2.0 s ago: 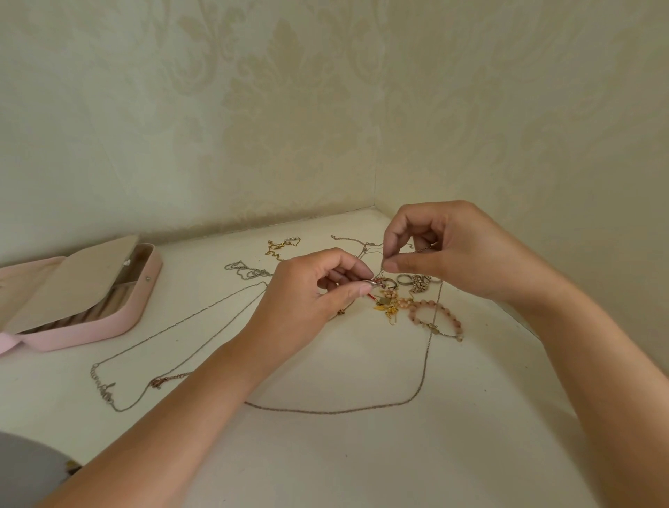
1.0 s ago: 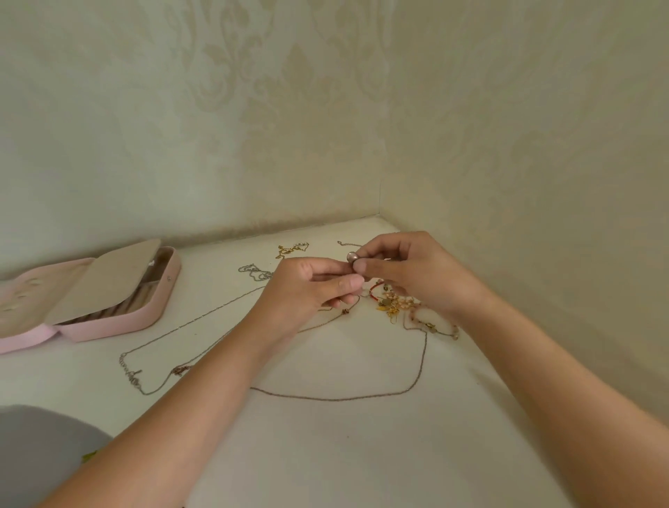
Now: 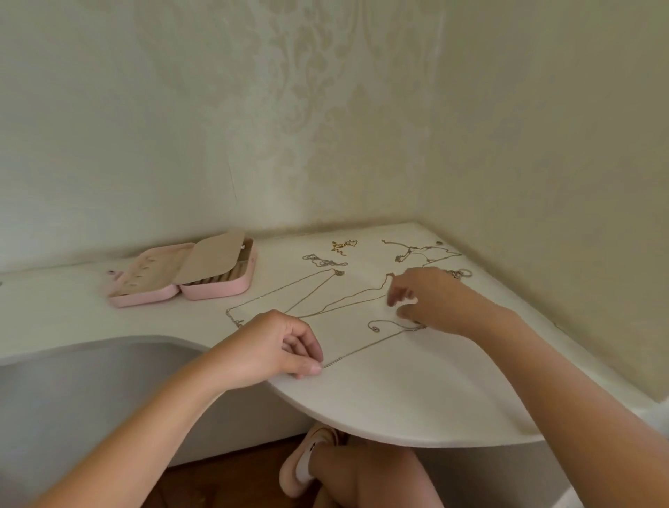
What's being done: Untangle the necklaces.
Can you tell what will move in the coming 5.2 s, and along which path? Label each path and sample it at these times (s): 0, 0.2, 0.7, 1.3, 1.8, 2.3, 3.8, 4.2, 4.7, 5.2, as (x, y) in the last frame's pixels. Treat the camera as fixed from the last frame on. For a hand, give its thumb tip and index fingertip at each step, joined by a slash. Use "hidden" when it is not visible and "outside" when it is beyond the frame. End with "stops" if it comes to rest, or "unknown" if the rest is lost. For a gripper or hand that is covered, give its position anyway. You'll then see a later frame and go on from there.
silver chain necklace with teardrop pendant: (383, 339) (383, 339) (407, 327) (410, 308) (410, 304) (408, 305) (407, 302) (406, 301) (409, 298) (408, 293)
left hand: (323, 372)/(322, 362) (324, 350)/(334, 351) (342, 290)/(352, 282) (401, 248)/(403, 247) (400, 260)/(406, 261) (399, 260)/(404, 263) (392, 258)/(395, 260) (391, 251)/(395, 254) (390, 248)/(385, 241) (395, 245)/(401, 244)
right hand: (398, 308)/(391, 305) (368, 330)/(356, 323) (372, 285)/(373, 285) (408, 248)/(402, 248) (405, 248)/(403, 247) (401, 251)/(400, 246) (394, 254)/(391, 250) (395, 249)/(389, 245) (404, 241)/(398, 240) (400, 238)/(396, 240)

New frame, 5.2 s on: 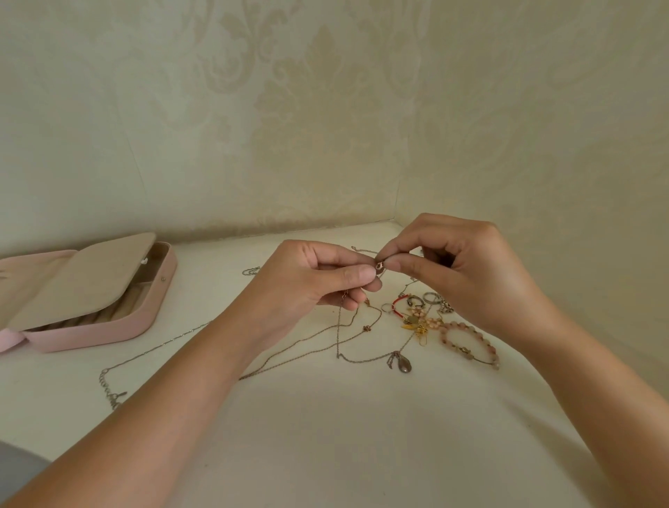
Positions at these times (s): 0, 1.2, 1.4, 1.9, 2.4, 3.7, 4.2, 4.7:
left hand: (375, 277)/(384, 272) (370, 271)/(378, 276) (372, 276)/(378, 269) (364, 267)/(341, 266) (365, 268)/(347, 278) (364, 264)/(352, 280) (360, 270)/(354, 282) (363, 263)/(350, 278)

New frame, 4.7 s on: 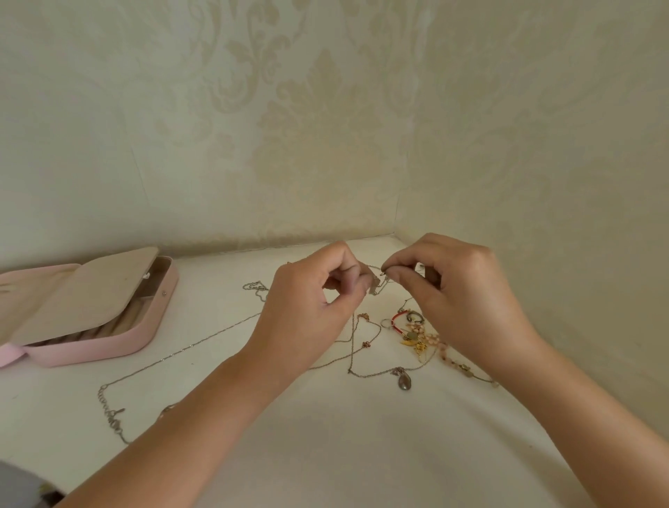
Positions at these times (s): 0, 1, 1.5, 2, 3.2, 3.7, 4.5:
silver chain necklace with teardrop pendant: (399, 373) (395, 372) (396, 379) (344, 358) (396, 375) stops
left hand: (362, 279)/(349, 295) (355, 343)/(362, 331) (351, 311)/(348, 296) (340, 319)/(353, 313) (367, 305)/(373, 315) (376, 303)/(380, 310) (366, 303)/(376, 312)
right hand: (390, 267)/(383, 274) (367, 312)/(366, 318) (345, 327)/(339, 336) (376, 353)/(365, 345) (369, 291)/(364, 299) stops

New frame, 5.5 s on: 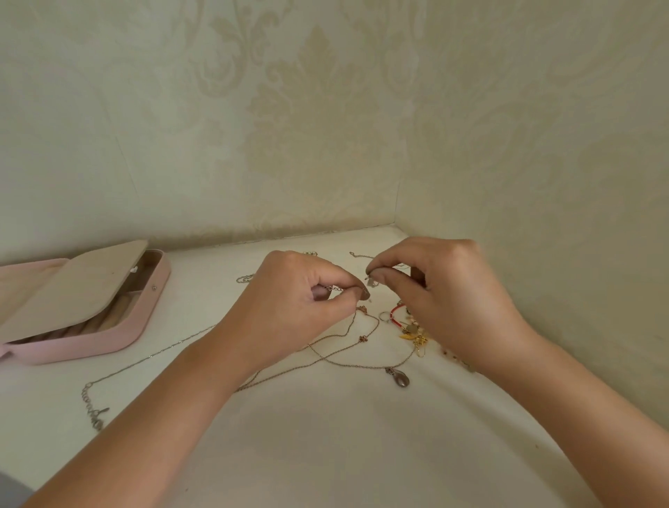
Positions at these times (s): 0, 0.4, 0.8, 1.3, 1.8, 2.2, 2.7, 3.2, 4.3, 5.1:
left hand: (363, 291)/(377, 300) (360, 285)/(373, 292) (365, 280)/(374, 285) (363, 281)/(373, 285) (368, 279)/(378, 283) (362, 275)/(380, 261) (369, 262)/(373, 263) (347, 254)/(359, 253) (358, 274)/(365, 272) (356, 273)/(353, 279)
right hand: (372, 267)/(370, 274) (368, 273)/(363, 284) (372, 268)/(368, 275) (367, 271)/(363, 281) (371, 269)/(364, 276) (371, 264)/(363, 272) (388, 242)/(380, 242) (368, 270)/(361, 274) (361, 286)/(349, 280) (374, 260)/(365, 263)

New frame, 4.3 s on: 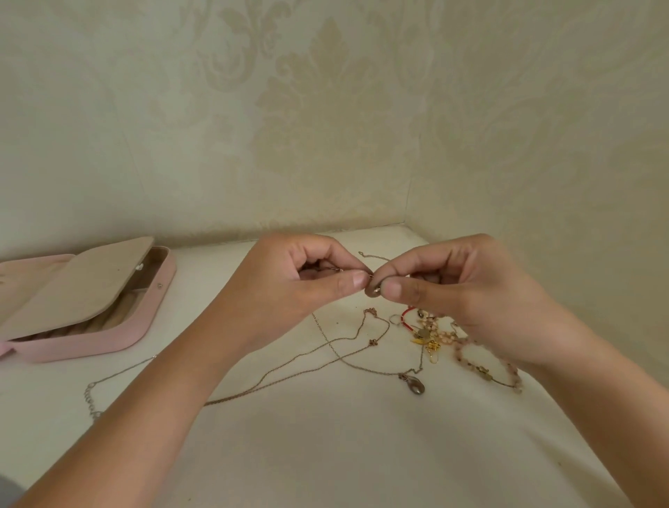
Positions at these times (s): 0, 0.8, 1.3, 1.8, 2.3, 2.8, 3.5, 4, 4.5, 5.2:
left hand: (372, 277)/(379, 275) (369, 275)/(367, 282) (374, 279)/(374, 286) (372, 281)/(375, 286) (380, 284)/(377, 281) (385, 286)/(382, 281) (374, 287)/(375, 291) (378, 298)/(375, 292) (375, 295)/(376, 299) (378, 290)/(386, 297)
right hand: (376, 290)/(362, 283) (388, 262)/(380, 265) (380, 272)/(371, 277) (372, 271)/(369, 282) (377, 266)/(374, 276) (374, 270)/(371, 280) (394, 264)/(381, 269) (386, 260)/(378, 263) (378, 279)/(374, 277) (383, 274)/(381, 276)

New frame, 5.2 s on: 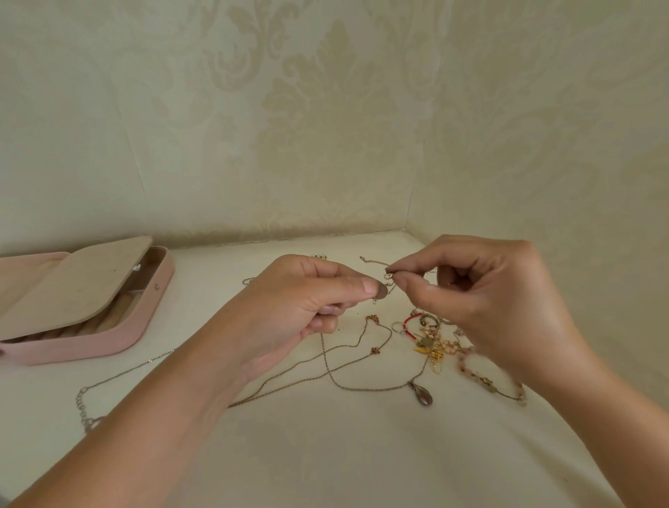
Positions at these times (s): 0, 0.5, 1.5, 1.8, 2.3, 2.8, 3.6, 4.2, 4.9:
left hand: (387, 299)/(393, 306) (370, 310)/(347, 346) (373, 300)/(375, 317) (378, 301)/(379, 315) (380, 305)/(385, 320) (380, 297)/(383, 314) (383, 304)/(383, 320) (386, 301)/(387, 319) (385, 300)/(378, 314)
right hand: (391, 282)/(390, 284) (380, 304)/(381, 306) (378, 304)/(377, 304) (382, 305)/(380, 303) (388, 306)/(390, 308) (394, 302)/(388, 296) (396, 309)/(395, 307) (394, 309)/(394, 309) (399, 308)/(399, 311)

